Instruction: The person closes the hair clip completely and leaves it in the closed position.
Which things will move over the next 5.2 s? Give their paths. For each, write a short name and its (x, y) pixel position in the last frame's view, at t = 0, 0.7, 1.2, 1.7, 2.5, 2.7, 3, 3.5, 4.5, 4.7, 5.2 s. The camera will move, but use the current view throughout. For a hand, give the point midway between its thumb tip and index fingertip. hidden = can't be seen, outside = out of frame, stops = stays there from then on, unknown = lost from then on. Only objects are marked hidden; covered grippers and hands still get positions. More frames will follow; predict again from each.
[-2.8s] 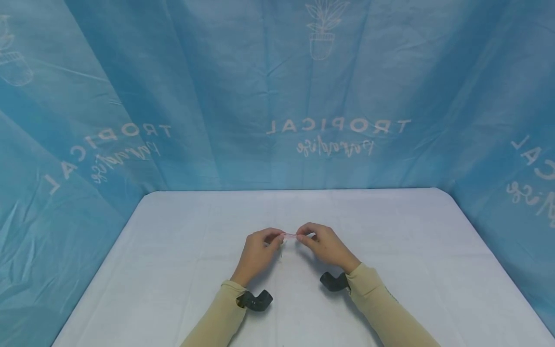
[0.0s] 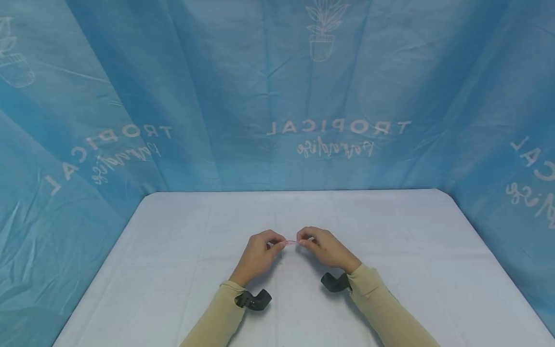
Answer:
pink hair clip: (292, 242) (292, 242) (293, 241) (296, 240) (298, 241) (299, 242) (300, 243) (302, 243) (306, 244) stops
left hand: (287, 244) (288, 243) (289, 242) (293, 244) (298, 247) (299, 247) (300, 246) (302, 246) (308, 248) stops
right hand: (300, 243) (300, 242) (299, 239) (301, 237) (301, 236) (300, 235) (301, 235) (304, 235) (310, 236) (311, 236) (312, 240)

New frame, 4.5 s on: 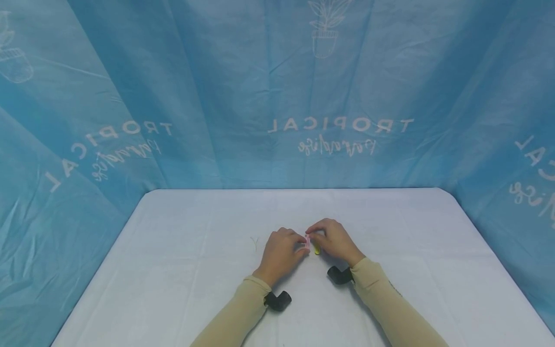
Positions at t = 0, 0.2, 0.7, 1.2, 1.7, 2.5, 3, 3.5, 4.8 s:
left hand: (308, 246) (309, 247) (311, 248) (312, 249) (306, 245) (285, 240) (280, 242) (279, 245) (282, 252)
right hand: (311, 234) (312, 235) (312, 238) (312, 240) (312, 238) (305, 237) (299, 239) (294, 240) (290, 243)

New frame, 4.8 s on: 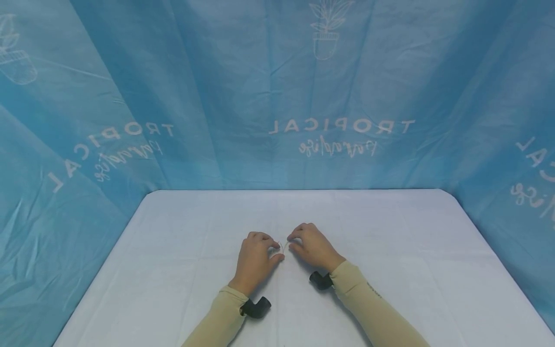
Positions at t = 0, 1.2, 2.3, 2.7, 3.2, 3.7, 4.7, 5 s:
left hand: (283, 253) (282, 249) (281, 246) (279, 245) (277, 240) stops

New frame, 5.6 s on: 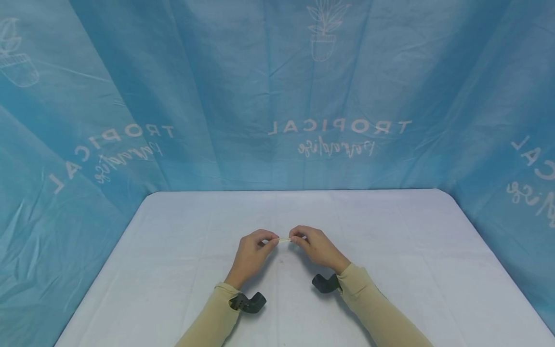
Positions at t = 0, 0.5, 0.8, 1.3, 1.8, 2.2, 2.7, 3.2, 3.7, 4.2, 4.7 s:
cream hair clip: (284, 241) (284, 241) (284, 241) (284, 241) (285, 239) (286, 240) (289, 242) (290, 240) (292, 240) (296, 240) (297, 241)
left hand: (280, 240) (281, 240) (280, 241) (281, 242) (281, 241) (282, 241) (285, 246) (288, 247) (291, 246) (295, 246) (297, 247)

